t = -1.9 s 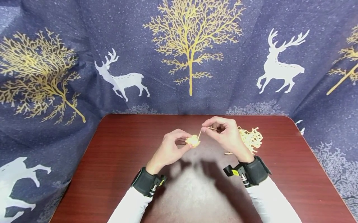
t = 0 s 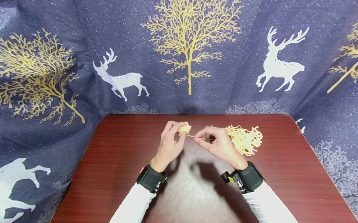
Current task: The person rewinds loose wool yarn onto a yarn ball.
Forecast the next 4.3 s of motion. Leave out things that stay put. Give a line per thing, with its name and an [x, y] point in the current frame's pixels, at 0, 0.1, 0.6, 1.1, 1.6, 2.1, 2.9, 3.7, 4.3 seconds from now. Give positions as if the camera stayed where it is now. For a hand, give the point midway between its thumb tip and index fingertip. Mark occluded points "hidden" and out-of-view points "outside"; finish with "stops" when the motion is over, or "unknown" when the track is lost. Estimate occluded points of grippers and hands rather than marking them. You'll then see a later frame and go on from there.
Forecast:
small yellow yarn ball: [185, 129] [186, 130] [194, 140] [193, 135] [185, 124] [192, 142] [191, 126] [194, 136] [199, 143]
tangle of loose yellow yarn: [244, 139] [245, 140] [247, 139] [245, 138] [237, 143] [231, 149] [231, 147] [226, 152] [223, 150]
left hand: [185, 129] [186, 130] [194, 140] [192, 136] [183, 125] [191, 144] [188, 129] [192, 139] [194, 146]
right hand: [195, 140] [196, 139] [197, 127] [195, 129] [189, 138] [199, 136] [197, 135] [199, 134] [203, 128]

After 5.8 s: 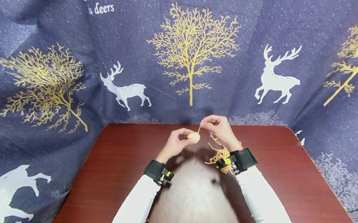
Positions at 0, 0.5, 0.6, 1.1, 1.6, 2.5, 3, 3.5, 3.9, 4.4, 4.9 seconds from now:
small yellow yarn ball: [194, 138] [193, 118] [193, 118] [195, 119] [194, 120] [198, 140] [188, 113] [189, 119] [193, 130] [196, 138] [195, 124]
tangle of loose yellow yarn: [223, 157] [230, 153] [230, 152] [226, 151] [226, 151] [222, 156] [231, 153] [229, 153] [222, 158] stops
left hand: [195, 138] [191, 120] [192, 118] [194, 119] [194, 120] [196, 139] [185, 114] [188, 120] [194, 131] [195, 139] [193, 124]
right hand: [201, 124] [194, 130] [194, 130] [197, 127] [196, 128] [202, 127] [194, 126] [193, 135] [200, 135] [210, 122] [198, 124]

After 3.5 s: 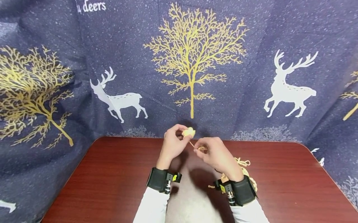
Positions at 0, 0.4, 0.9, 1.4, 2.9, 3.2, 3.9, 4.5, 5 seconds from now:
small yellow yarn ball: [189, 133] [195, 145] [198, 155] [196, 138] [197, 154] [198, 150] [190, 124] [198, 149] [200, 145]
tangle of loose yellow yarn: [238, 175] [230, 181] [229, 179] [229, 178] [229, 179] [229, 179] [233, 177] [229, 180] [229, 179]
left hand: [189, 133] [195, 146] [196, 156] [194, 139] [198, 155] [197, 150] [188, 125] [200, 149] [199, 145]
right hand: [195, 152] [203, 151] [215, 136] [200, 138] [206, 138] [206, 137] [196, 144] [205, 137] [202, 137]

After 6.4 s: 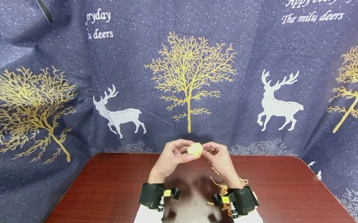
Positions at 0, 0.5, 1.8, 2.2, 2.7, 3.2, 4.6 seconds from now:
small yellow yarn ball: [195, 150] [188, 137] [198, 151] [187, 140] [192, 157] [198, 168] [186, 139]
tangle of loose yellow yarn: [227, 192] [236, 187] [227, 193] [232, 191] [227, 195] stops
left hand: [195, 153] [187, 138] [199, 152] [187, 140] [194, 158] [197, 169] [186, 139]
right hand: [199, 151] [192, 157] [201, 149] [193, 160] [200, 151] [207, 145] [195, 154]

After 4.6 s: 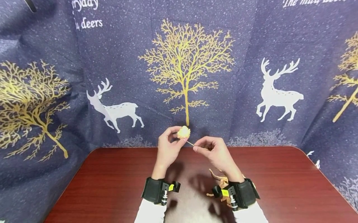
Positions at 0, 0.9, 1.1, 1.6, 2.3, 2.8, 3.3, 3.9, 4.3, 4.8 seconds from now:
small yellow yarn ball: [183, 133] [192, 150] [193, 150] [196, 156] [197, 152] [188, 133] [187, 137] [194, 155] [197, 151] [189, 133]
left hand: [184, 133] [193, 147] [195, 147] [197, 153] [198, 153] [186, 133] [188, 136] [196, 154] [196, 150] [186, 132]
right hand: [193, 148] [197, 146] [197, 145] [199, 144] [200, 142] [194, 147] [194, 148] [199, 144] [200, 143] [193, 148]

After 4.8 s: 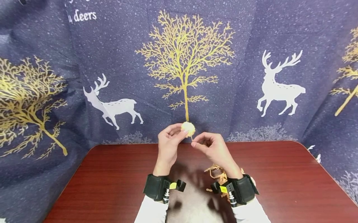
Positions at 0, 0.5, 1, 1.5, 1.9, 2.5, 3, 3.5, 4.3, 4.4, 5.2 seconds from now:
small yellow yarn ball: [188, 129] [194, 149] [197, 149] [181, 127] [192, 142] [202, 154] [190, 129] [192, 141] [190, 132] [187, 128] [191, 134]
left hand: [185, 128] [194, 147] [194, 147] [179, 126] [191, 141] [202, 152] [187, 129] [193, 141] [186, 132] [183, 127] [190, 133]
right hand: [192, 144] [197, 141] [198, 140] [193, 146] [196, 145] [210, 131] [194, 144] [198, 140] [198, 139] [196, 141] [194, 144]

